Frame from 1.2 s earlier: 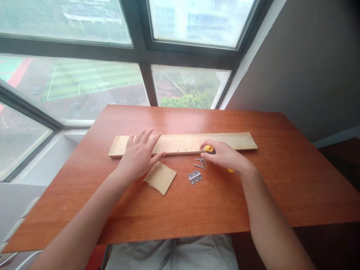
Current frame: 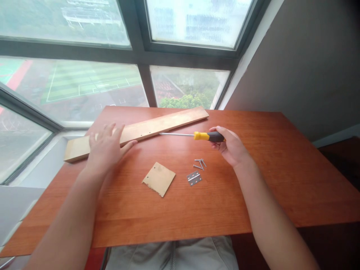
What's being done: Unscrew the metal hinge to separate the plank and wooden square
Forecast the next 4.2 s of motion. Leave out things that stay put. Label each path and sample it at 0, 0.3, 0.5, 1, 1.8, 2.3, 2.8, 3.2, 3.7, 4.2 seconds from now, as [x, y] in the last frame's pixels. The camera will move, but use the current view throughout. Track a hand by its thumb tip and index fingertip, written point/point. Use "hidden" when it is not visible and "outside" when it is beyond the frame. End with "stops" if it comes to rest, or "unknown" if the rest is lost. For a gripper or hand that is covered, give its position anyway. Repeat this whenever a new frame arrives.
small wooden square: [159, 179] [157, 178] [147, 171] [122, 159] stops
yellow and black screwdriver: [200, 136] [193, 139] [193, 138] [192, 139] [197, 135] [195, 137] [194, 138] [193, 138] [188, 138] [179, 138]
left hand: [135, 139]/[125, 125] [178, 182]/[176, 169] [158, 179]/[167, 168] [131, 172]/[148, 158] [210, 178]/[214, 162] [165, 154]/[167, 141] [165, 153]/[168, 145] [156, 143]/[160, 142] [168, 150]/[171, 148] [183, 170]/[179, 173]
right hand: [217, 127]/[212, 132] [202, 135]/[196, 135] [202, 136]/[196, 135] [200, 138]/[196, 136] [205, 136]/[201, 133] [203, 137]/[198, 135] [201, 137]/[197, 136] [199, 139]/[196, 134] [188, 144]/[188, 135] [178, 146]/[179, 138]

